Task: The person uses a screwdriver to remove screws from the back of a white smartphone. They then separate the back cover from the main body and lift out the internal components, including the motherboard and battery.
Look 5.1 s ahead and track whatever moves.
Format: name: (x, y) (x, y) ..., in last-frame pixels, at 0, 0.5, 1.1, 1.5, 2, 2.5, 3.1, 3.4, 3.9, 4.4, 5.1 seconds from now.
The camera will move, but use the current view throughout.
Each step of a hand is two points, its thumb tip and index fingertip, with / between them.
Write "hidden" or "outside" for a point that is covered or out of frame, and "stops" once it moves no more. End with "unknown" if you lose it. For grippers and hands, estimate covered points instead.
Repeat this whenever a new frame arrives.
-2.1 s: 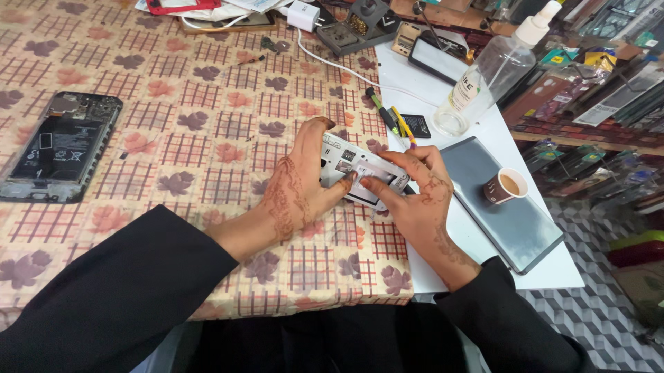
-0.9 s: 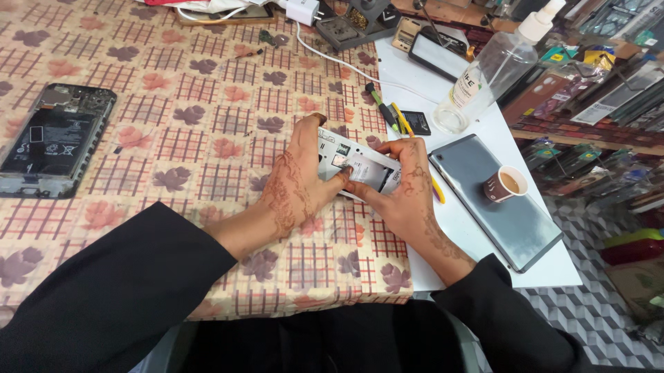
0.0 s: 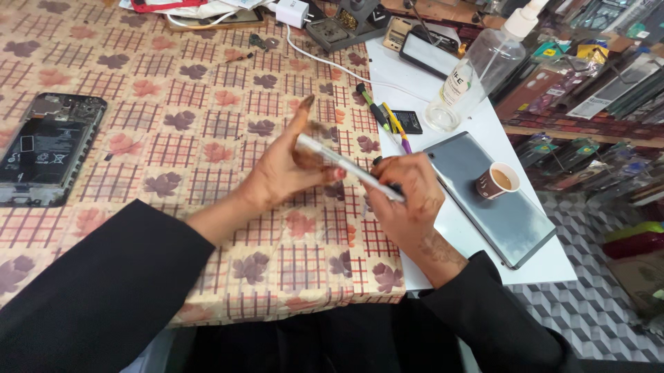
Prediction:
white phone mid-frame: (349, 168) (316, 156) (316, 162) (324, 168) (331, 180) (331, 181) (325, 182) (330, 183) (324, 178) (320, 171) (320, 168)
black phone chassis with silver plate: (338, 164) (317, 156) (317, 161) (325, 166) (332, 177) (332, 180) (326, 179) (334, 178) (328, 170) (322, 170) (322, 167)
left hand: (342, 179)/(316, 96) (307, 192)/(322, 86) (306, 196)/(321, 96) (326, 200)/(333, 112) (319, 202)/(344, 139) (312, 205)/(342, 139) (300, 195)/(336, 131) (315, 191)/(336, 114) (312, 168)/(322, 118) (298, 164)/(330, 119) (302, 171)/(335, 118)
right hand: (365, 176)/(386, 177) (329, 208)/(354, 152) (332, 212)/(345, 155) (327, 205)/(342, 151) (335, 195)/(347, 150) (333, 215)/(344, 149) (347, 228)/(333, 170) (353, 222)/(337, 163) (359, 208)/(338, 168) (328, 221)/(343, 162) (330, 209)/(324, 171)

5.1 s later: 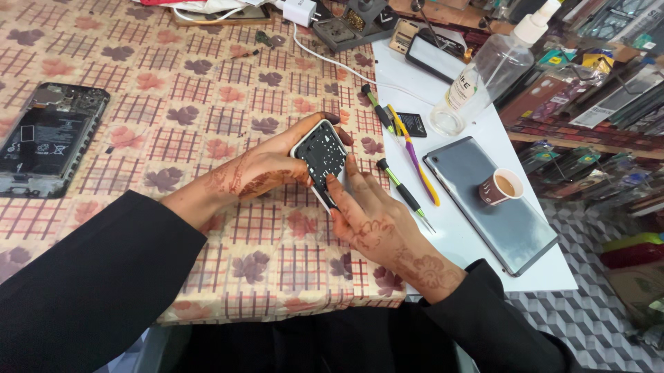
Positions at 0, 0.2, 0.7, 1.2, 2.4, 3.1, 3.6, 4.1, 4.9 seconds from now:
white phone mid-frame: (325, 169) (327, 170) (344, 177) (341, 186) (334, 181) (342, 171) (344, 174) (343, 171) (340, 169)
black phone chassis with silver plate: (327, 168) (328, 168) (345, 193) (341, 205) (338, 197) (364, 180) (366, 181) (364, 177) (359, 174)
left hand: (307, 171)/(342, 119) (308, 170)/(343, 119) (321, 157)/(328, 119) (324, 155)/(329, 137) (317, 137)/(307, 135) (314, 153)/(307, 150) (310, 164)/(309, 159) (312, 178)/(307, 164) (309, 171)/(296, 159)
right hand: (334, 211)/(329, 172) (334, 215)/(329, 173) (368, 193)/(357, 174) (348, 196)/(361, 151) (330, 185)/(345, 149) (351, 182)/(376, 151) (352, 183)/(378, 153) (350, 182)/(379, 157) (343, 182)/(371, 154)

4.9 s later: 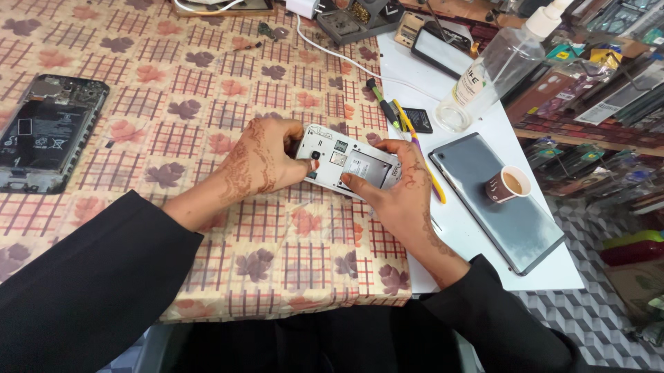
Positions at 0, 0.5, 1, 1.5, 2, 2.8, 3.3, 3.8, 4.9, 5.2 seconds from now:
white phone mid-frame: (349, 164) (346, 162) (294, 135) (175, 143) (157, 142) stops
black phone chassis with silver plate: (364, 170) (362, 170) (344, 169) (333, 178) (333, 178) (327, 190) (321, 186) stops
narrow teal L-shaped circuit strip: hidden (364, 167) (363, 176) (351, 183) (356, 183) (396, 162) (362, 175) (356, 177) (367, 137) (367, 137)
left hand: (313, 166)/(299, 154) (313, 163)/(304, 153) (274, 96)/(278, 93) (221, 123)/(190, 81) (248, 136)/(247, 117) (310, 187)/(312, 158) (303, 152)/(296, 138) (307, 143)/(309, 130) (306, 143)/(310, 130) (312, 158)/(324, 142)
right hand: (347, 178)/(376, 149) (354, 173)/(375, 145) (417, 153)/(382, 143) (338, 189)/(347, 167) (342, 183)/(350, 172) (400, 149)/(408, 145) (369, 168)/(372, 187) (366, 172)/(369, 172) (358, 172)/(368, 150) (360, 174)/(363, 155)

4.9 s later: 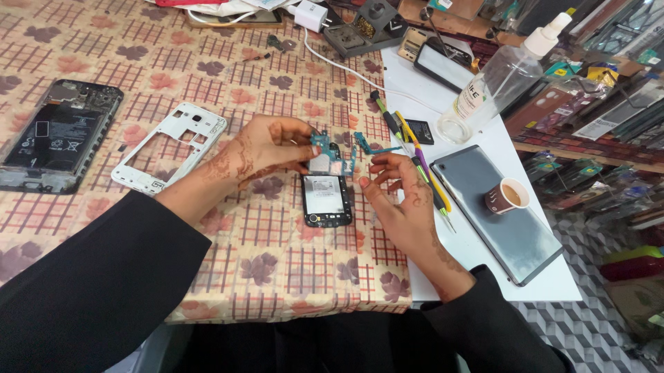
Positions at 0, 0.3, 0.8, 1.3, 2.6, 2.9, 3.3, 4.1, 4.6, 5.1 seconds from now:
teal motherboard with metal shield: (331, 157) (339, 172) (335, 174) stops
left hand: (312, 152)/(317, 140) (319, 167)/(330, 152) (319, 182)/(338, 157) (321, 183)/(337, 160) (315, 179)/(344, 153) (317, 172)/(342, 158) (320, 167)/(339, 160) (323, 197)/(353, 130) (338, 202)/(355, 159) (335, 196)/(347, 157)
right hand: (363, 182)/(373, 160) (365, 183)/(368, 165) (360, 187)/(356, 166) (350, 196)/(349, 160) (359, 189)/(365, 175) (356, 191)/(364, 178) (359, 188)/(364, 183) (363, 190)/(368, 159) (359, 195)/(365, 170) (355, 197)/(362, 172)

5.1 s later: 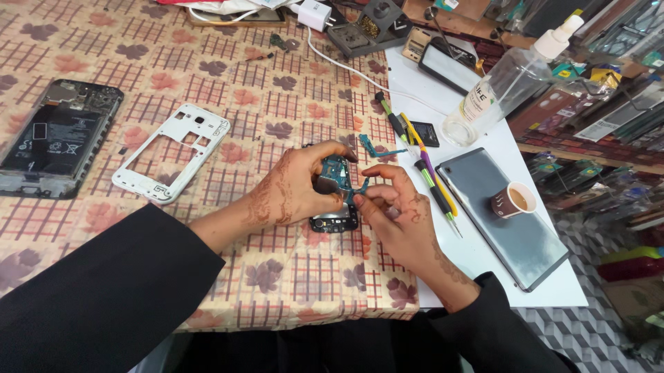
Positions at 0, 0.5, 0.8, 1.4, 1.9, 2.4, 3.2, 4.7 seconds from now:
teal motherboard with metal shield: (338, 178) (336, 177) (339, 182) (341, 178) (350, 178) (354, 177) (350, 178) (348, 183)
left hand: (339, 200)/(351, 161) (340, 200)/(350, 158) (346, 207)/(354, 159) (344, 204)/(349, 151) (337, 210)/(362, 156) (341, 209)/(364, 150) (342, 210)/(363, 154) (346, 210)/(357, 159)
right hand: (359, 201)/(366, 176) (350, 205)/(362, 174) (350, 205)/(361, 182) (354, 201)/(363, 181) (361, 195)/(372, 171) (369, 193)/(372, 162) (363, 193)/(371, 156) (355, 203)/(368, 172)

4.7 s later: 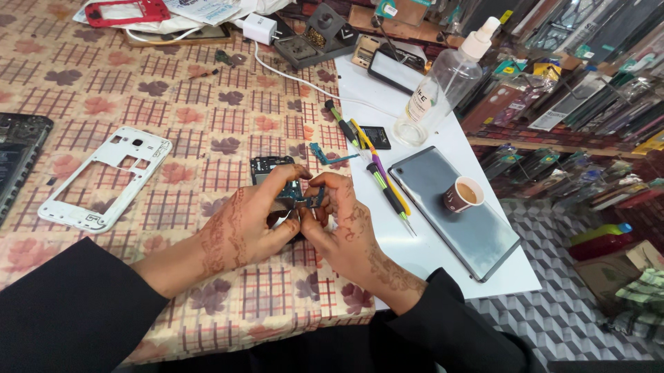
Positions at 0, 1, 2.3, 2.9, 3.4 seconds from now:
teal motherboard with metal shield: (295, 195) (289, 198) (288, 186) (285, 184) (289, 179)
left hand: (295, 222)/(301, 170) (295, 221)/(294, 177) (296, 212)/(294, 152) (298, 207)/(292, 153) (300, 202)/(290, 146)
right hand: (305, 214)/(314, 183) (298, 217)/(304, 188) (307, 212)/(312, 172) (305, 207)/(312, 161) (308, 207)/(320, 162)

